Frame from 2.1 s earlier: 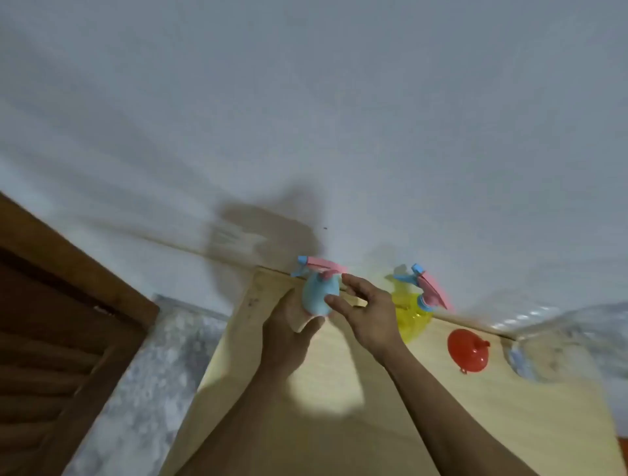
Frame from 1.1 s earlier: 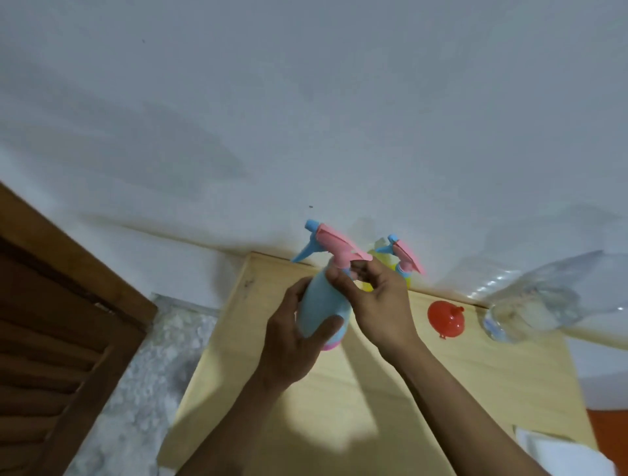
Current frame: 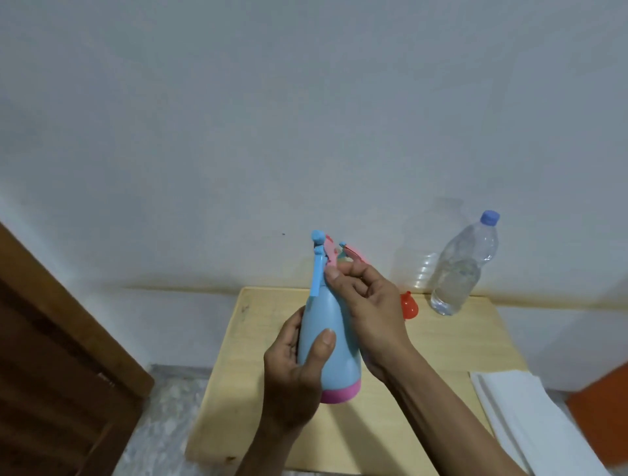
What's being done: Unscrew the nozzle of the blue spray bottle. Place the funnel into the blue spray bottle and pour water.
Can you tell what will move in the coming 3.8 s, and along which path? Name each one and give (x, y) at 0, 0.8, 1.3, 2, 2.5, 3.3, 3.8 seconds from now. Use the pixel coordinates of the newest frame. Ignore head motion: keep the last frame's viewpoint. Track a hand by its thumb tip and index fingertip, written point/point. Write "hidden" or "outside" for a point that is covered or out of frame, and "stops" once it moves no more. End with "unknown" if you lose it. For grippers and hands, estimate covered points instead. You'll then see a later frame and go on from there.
blue spray bottle body: (331, 341) (327, 324) (323, 316) (315, 330) (318, 348) (327, 367) (329, 368)
pink and blue spray nozzle: (327, 251) (335, 237) (332, 234) (435, 208) (379, 338) (370, 354) (369, 350)
left hand: (330, 337)/(321, 308) (327, 316)/(320, 292) (329, 311)/(318, 284) (328, 336)/(308, 303) (330, 354)/(306, 330) (340, 380)/(314, 353) (340, 382)/(316, 354)
right hand: (326, 272)/(331, 274) (339, 255)/(322, 266) (322, 253)/(332, 251) (418, 221)/(416, 226) (379, 353)/(385, 358) (375, 363)/(380, 377) (374, 359)/(380, 372)

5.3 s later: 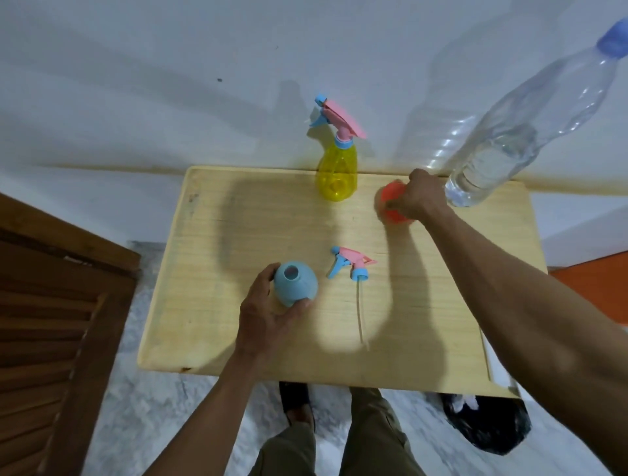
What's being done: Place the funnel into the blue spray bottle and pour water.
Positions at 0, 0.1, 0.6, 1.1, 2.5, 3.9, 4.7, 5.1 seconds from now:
red funnel: (394, 201) (386, 199) (391, 213) (350, 214) (287, 266) stops
clear plastic water bottle: (525, 128) (525, 128) (525, 128) (525, 128) (525, 128) outside outside (622, 438)
blue bottle cap: (615, 39) (615, 39) (615, 39) (615, 39) (615, 39) (611, 45) outside (574, 283)
left hand: (307, 301)/(279, 266) (306, 302)/(280, 267) (308, 305)/(283, 268) (306, 303)/(281, 268) (308, 301)/(280, 268) (576, 131)/(523, 79) (597, 239)/(518, 157) (539, 364)/(482, 279)
right hand: (388, 204)/(411, 185) (373, 200)/(403, 179) (404, 223)/(394, 171) (351, 219)/(371, 177) (296, 310)/(313, 256) (611, 49)/outside outside (570, 306)/(592, 272)

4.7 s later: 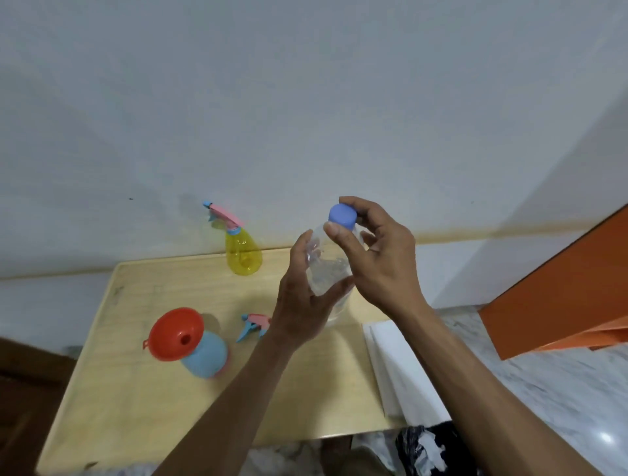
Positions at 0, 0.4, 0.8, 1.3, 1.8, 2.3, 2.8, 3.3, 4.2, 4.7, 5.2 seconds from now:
clear plastic water bottle: (330, 267) (309, 392) (312, 397) (314, 403) (315, 406) (320, 399) (325, 372) (324, 368) (288, 365) (247, 348) (246, 357)
blue bottle cap: (342, 216) (321, 329) (319, 342) (319, 335) (323, 334) (347, 286) (353, 345) (351, 352) hidden hidden hidden
left hand: (353, 277)/(310, 231) (340, 374)/(302, 317) (340, 377)/(298, 321) (339, 374)/(296, 320) (344, 380)/(298, 321) (341, 380)/(301, 326) (339, 378)/(294, 318) (337, 376)/(291, 319) (189, 350)/(127, 326) (193, 359)/(144, 325) (185, 362)/(155, 324)
right hand: (331, 223)/(340, 202) (313, 322)/(321, 298) (305, 335)/(321, 308) (301, 333)/(317, 302) (312, 334)/(322, 302) (336, 288)/(343, 263) (353, 347)/(356, 338) (352, 353)/(354, 336) (268, 357)/(319, 302) (239, 338)/(264, 268) (233, 344)/(226, 282)

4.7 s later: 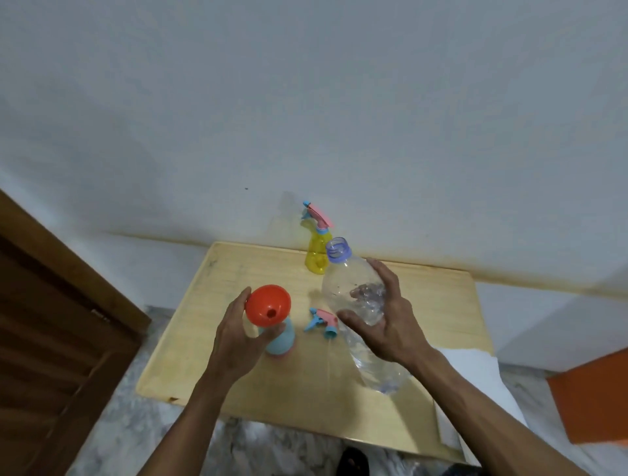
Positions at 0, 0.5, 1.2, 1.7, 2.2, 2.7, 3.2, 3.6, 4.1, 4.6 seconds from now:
clear plastic water bottle: (364, 314) (359, 326) (361, 330) (365, 329) (365, 327) (365, 328) (363, 329) (361, 333) (361, 327) (399, 327)
left hand: (282, 328)/(247, 290) (280, 326)/(256, 291) (276, 324)/(260, 291) (277, 325)/(261, 290) (278, 324)/(261, 289) (276, 326)/(260, 290) stops
right hand: (339, 314)/(371, 259) (324, 321)/(326, 267) (327, 332)/(317, 284) (333, 333)/(320, 287) (332, 333)/(319, 285) (333, 335)/(317, 288) (332, 336)/(317, 288) (331, 337)/(316, 289) (338, 315)/(370, 268) (378, 319)/(427, 292)

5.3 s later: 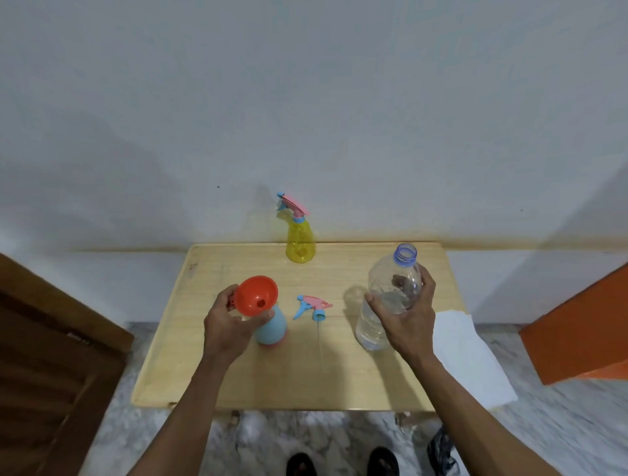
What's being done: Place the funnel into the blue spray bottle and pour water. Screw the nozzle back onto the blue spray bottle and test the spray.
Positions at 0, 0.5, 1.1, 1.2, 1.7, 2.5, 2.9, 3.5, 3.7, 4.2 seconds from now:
blue spray bottle body: (270, 325) (270, 325) (270, 325) (270, 325) (270, 325) (270, 325) (266, 322) (227, 286) (217, 271) (225, 275)
pink and blue spray nozzle: (313, 303) (313, 303) (313, 303) (313, 303) (313, 303) (311, 302) (314, 308) (296, 247) (309, 178) (272, 101)
red funnel: (256, 295) (269, 280) (338, 326) (338, 328) (340, 329) (325, 334) stops
left hand: (273, 313)/(239, 287) (291, 302)/(253, 274) (356, 325)/(330, 323) (353, 325)/(329, 326) (352, 328)/(328, 323) (271, 327)/(243, 303) (283, 319)/(253, 308) (231, 280)/(213, 266) (215, 266)/(205, 248) (218, 275)/(216, 245)
right hand: (365, 299)/(411, 264) (368, 300)/(412, 265) (369, 299)/(412, 266) (368, 299)/(412, 266) (366, 300)/(413, 266) (306, 297)/(315, 302) (306, 307)/(318, 303) (279, 247)/(291, 260) (277, 184)/(276, 199) (223, 114)/(217, 120)

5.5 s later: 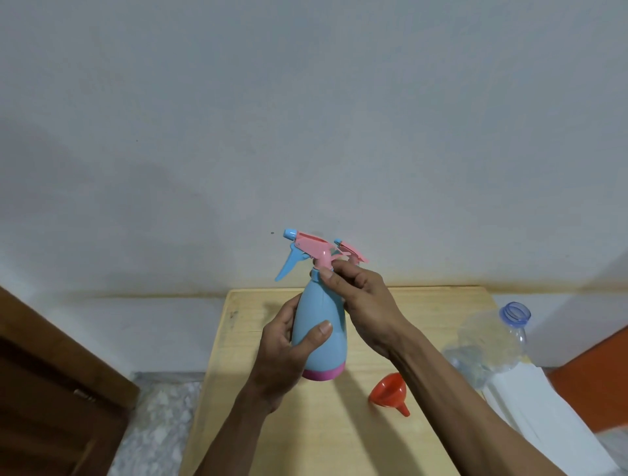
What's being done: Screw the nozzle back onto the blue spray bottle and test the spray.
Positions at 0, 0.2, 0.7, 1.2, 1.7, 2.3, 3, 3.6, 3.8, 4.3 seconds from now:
blue spray bottle body: (321, 330) (321, 326) (316, 324) (317, 321) (326, 322) (323, 328) (330, 338) (326, 342) (327, 357) outside
pink and blue spray nozzle: (313, 247) (317, 242) (322, 242) (324, 239) (313, 241) (323, 244) (338, 250) (336, 258) (336, 270) (383, 388)
left hand: (330, 327)/(317, 295) (331, 322)/(317, 292) (323, 319)/(310, 288) (322, 316)/(310, 284) (334, 318)/(322, 288) (335, 327)/(317, 293) (339, 337)/(328, 301) (335, 340)/(322, 305) (335, 357)/(322, 318) outside/(346, 423)
right hand: (318, 272)/(313, 273) (318, 270)/(314, 267) (313, 266)/(304, 271) (316, 262)/(306, 261) (319, 263)/(321, 252) (322, 265)/(319, 259) (307, 252)/(315, 237) (311, 254)/(317, 256) (309, 266)/(321, 277) (363, 373)/(360, 400)

